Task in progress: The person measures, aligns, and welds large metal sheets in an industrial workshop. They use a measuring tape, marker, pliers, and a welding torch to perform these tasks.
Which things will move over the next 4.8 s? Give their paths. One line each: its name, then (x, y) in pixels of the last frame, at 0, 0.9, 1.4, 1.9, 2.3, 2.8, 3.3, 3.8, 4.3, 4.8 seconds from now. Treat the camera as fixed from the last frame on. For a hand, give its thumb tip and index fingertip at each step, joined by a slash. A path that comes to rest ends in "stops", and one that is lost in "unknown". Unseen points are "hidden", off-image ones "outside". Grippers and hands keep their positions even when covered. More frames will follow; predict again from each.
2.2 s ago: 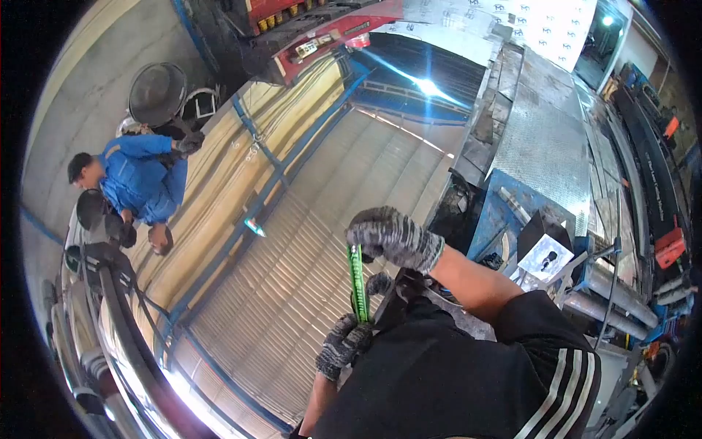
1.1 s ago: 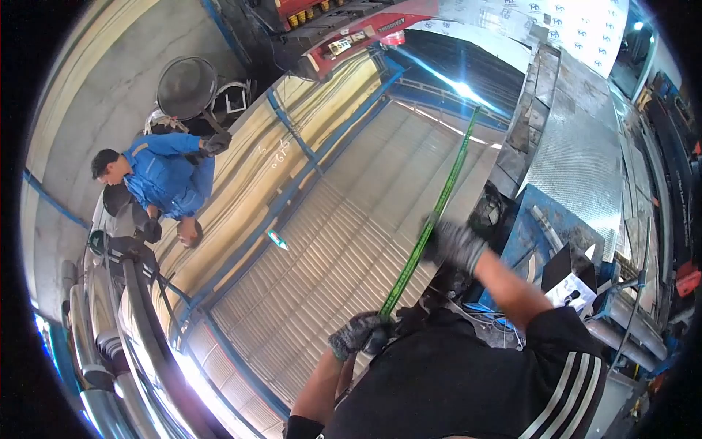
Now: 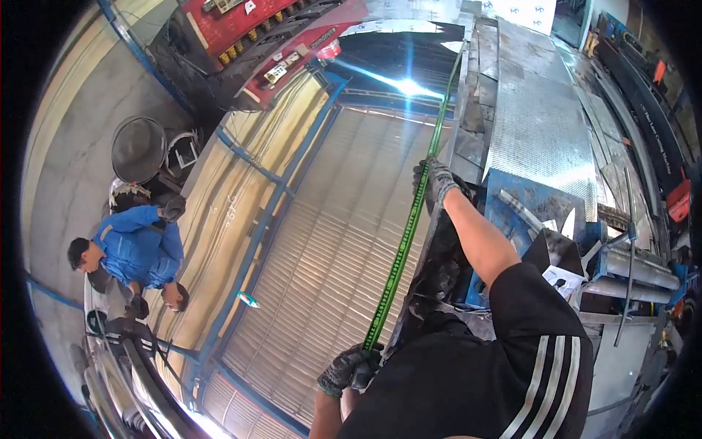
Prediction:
green tape measure with black case: (362, 364) (344, 383) (341, 394) (325, 419) (331, 417) (328, 420) (333, 412) (336, 413) (341, 407) (366, 320)
left hand: (370, 348)/(381, 345) (366, 360)/(375, 358) (360, 374)/(363, 379) (342, 407)/(350, 410) (343, 405)/(351, 407) (342, 406)/(350, 412) (345, 397)/(353, 402) (348, 401)/(357, 405) (352, 393)/(358, 399) (379, 300)/(393, 304)
right hand: (426, 157)/(419, 165) (466, 176)/(461, 179) (469, 226)/(463, 231) (476, 222)/(471, 229) (480, 202)/(476, 206) (478, 210)/(474, 214) (483, 194)/(478, 195) (479, 195)/(475, 196) (480, 182)/(474, 184) (441, 198)/(431, 198)

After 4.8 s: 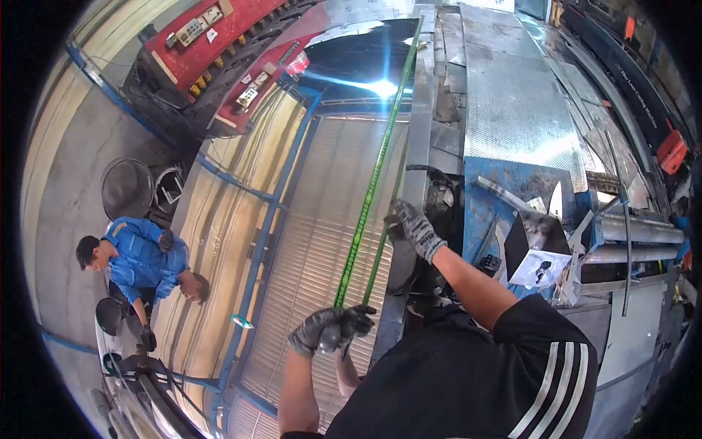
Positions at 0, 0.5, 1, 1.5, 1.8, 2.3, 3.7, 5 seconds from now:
green tape measure with black case: (331, 334) (351, 256) (363, 224) (381, 257) (369, 330) (343, 429) outside outside
teal marker pen: (241, 322) (241, 322) (241, 322) (241, 322) (241, 322) (241, 322) (336, 368) (326, 379)
left hand: (340, 314)/(357, 316) (360, 241)/(374, 238) (372, 206)/(385, 210) (388, 247)/(397, 245) (366, 317)/(373, 317) (350, 421)/(349, 420) outside outside
right hand: (398, 204)/(390, 205) (443, 254)/(442, 241) (454, 251)/(455, 247) (446, 250)/(449, 242) (432, 211)/(431, 205) (252, 309)/(251, 299) (330, 375)/(328, 368) (320, 385)/(319, 382)

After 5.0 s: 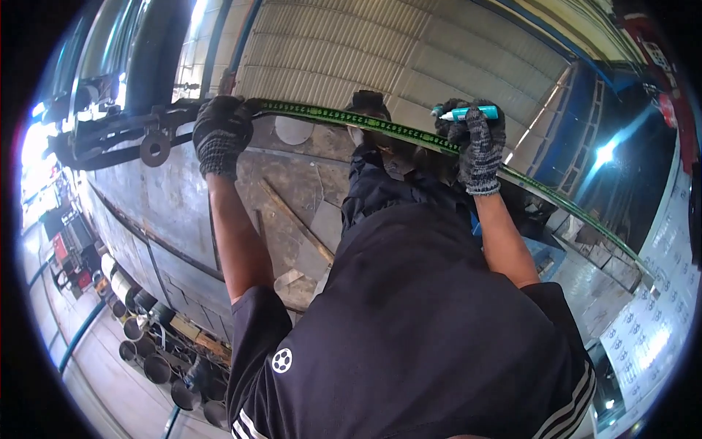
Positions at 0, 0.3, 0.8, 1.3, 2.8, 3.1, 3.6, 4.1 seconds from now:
green tape measure with black case: (237, 111) (236, 112) (242, 111) (262, 111) (279, 110) (281, 108) (279, 109) (251, 113)
teal marker pen: (469, 113) (467, 113) (462, 113) (457, 114) (457, 119) (458, 119) (458, 120) (482, 153)
left hand: (254, 103)/(237, 105) (247, 107)/(236, 111) (258, 106)/(247, 108) (283, 106)/(260, 104) (295, 105)/(270, 99) (297, 103)/(273, 99) (295, 103)/(269, 102) (268, 112)/(257, 105)
right hand: (473, 111)/(471, 106) (473, 110)/(466, 106) (457, 112)/(463, 105) (445, 115)/(454, 103) (444, 117)/(452, 107) (444, 118)/(451, 107) (444, 118)/(452, 108) (478, 146)/(469, 139)

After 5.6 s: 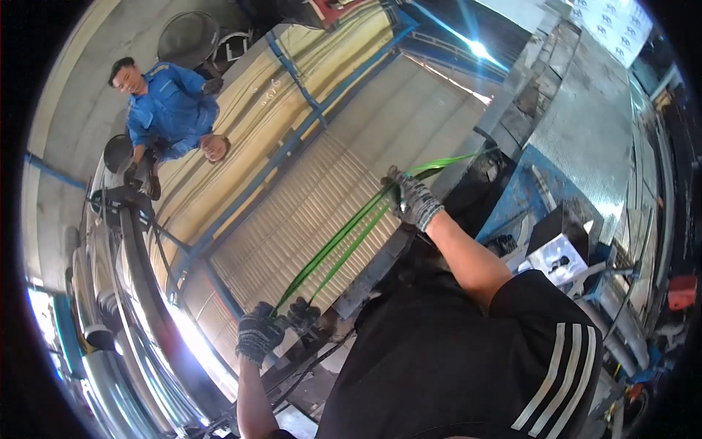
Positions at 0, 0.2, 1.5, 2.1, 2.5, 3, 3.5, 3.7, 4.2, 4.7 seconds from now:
green tape measure with black case: (268, 320) (259, 303) (441, 297) (524, 312) (527, 265) (527, 265) (527, 265) hidden hidden hidden
teal marker pen: hidden hidden (447, 282) (527, 319) (523, 276) (523, 276) (523, 276) hidden hidden hidden
triangular metal set square: hidden hidden (576, 284) (576, 284) (576, 284) (577, 283) (589, 290) (594, 305) (538, 191) (300, 285)
locking pliers: hidden hidden (550, 300) (550, 300) (550, 300) (549, 301) (568, 307) (573, 332) (549, 241) (342, 282)
left hand: (281, 319)/(272, 314) (274, 303)/(264, 295) (406, 254)/(406, 254) (461, 305)/(458, 296) (403, 297)/(400, 300) (442, 303)/(433, 301) (432, 288)/(430, 289) (446, 290)/(439, 287) (435, 289)/(436, 278) (347, 326)/(341, 313)
right hand: (392, 168)/(386, 182) (420, 180)/(412, 191) (443, 286)/(440, 282) (527, 306)/(528, 310) (549, 295)/(550, 299) (555, 302)/(560, 306) (571, 322)/(568, 328) (571, 341)/(574, 338) (558, 255)/(562, 243) (349, 273)/(354, 255)

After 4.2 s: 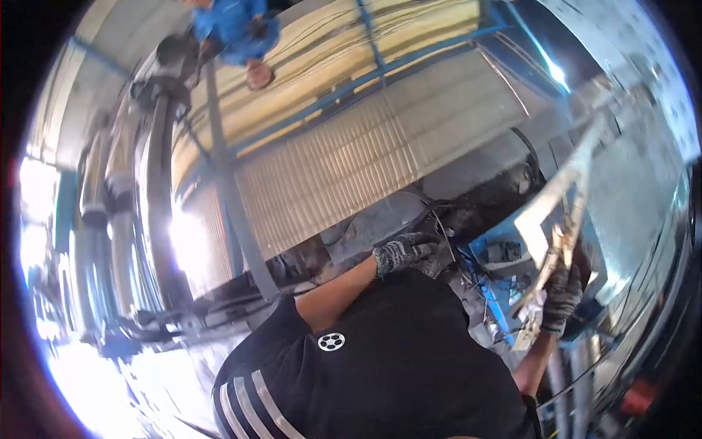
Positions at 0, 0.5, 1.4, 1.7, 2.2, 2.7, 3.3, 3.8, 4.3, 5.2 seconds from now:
triangular metal set square: (562, 203) (306, 195) (285, 212) (294, 207) (300, 208) (301, 208) (298, 212) stops
locking pliers: (554, 258) (349, 206) (383, 114) stops
left hand: (430, 251)/(435, 242) (333, 248)/(333, 234) (304, 249)/(306, 247) (300, 253)/(302, 249) (323, 253)/(309, 249) (329, 253)/(311, 248) (308, 253)/(307, 250) (297, 255)/(303, 251) (301, 253)/(305, 248) (303, 246)/(308, 247)
right hand: (557, 275)/(565, 266) (356, 198)/(368, 185) (353, 219)/(339, 204) (369, 213)/(353, 198) (371, 214)/(352, 199) (371, 216)/(352, 201) (369, 220)/(356, 203) (373, 217)/(357, 203) (373, 219)/(356, 204) (382, 212)/(368, 195)

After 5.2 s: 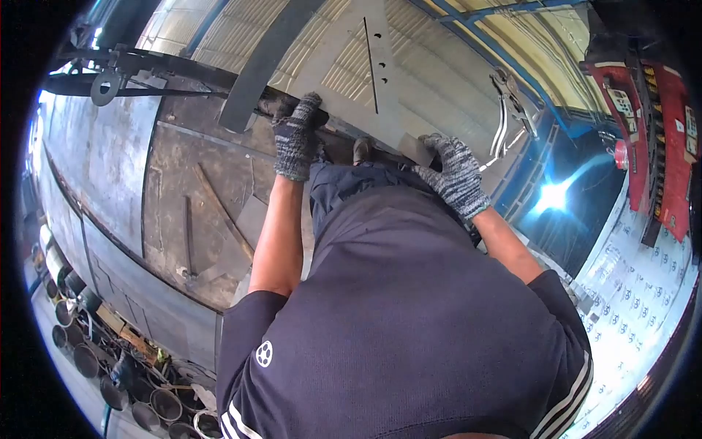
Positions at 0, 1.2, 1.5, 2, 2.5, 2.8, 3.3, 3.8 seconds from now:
triangular metal set square: (358, 71) (356, 73) (356, 72) (355, 70) (355, 57) stops
long dark metal straightedge: (276, 42) (276, 42) (276, 42) (276, 42) (276, 42) (276, 42) (305, 4) outside
left hand: (314, 101)/(316, 106) (314, 100)/(318, 103) (318, 102)/(318, 107) (310, 103)/(318, 100) (327, 106)/(325, 107) (329, 101)/(330, 106) (245, 125)/(242, 99) (263, 123)/(276, 107)
right hand: (420, 169)/(428, 142) (423, 168)/(429, 142) (422, 169)/(427, 143) (420, 169)/(425, 139) (418, 160)/(426, 118) (397, 137)/(399, 88) stops

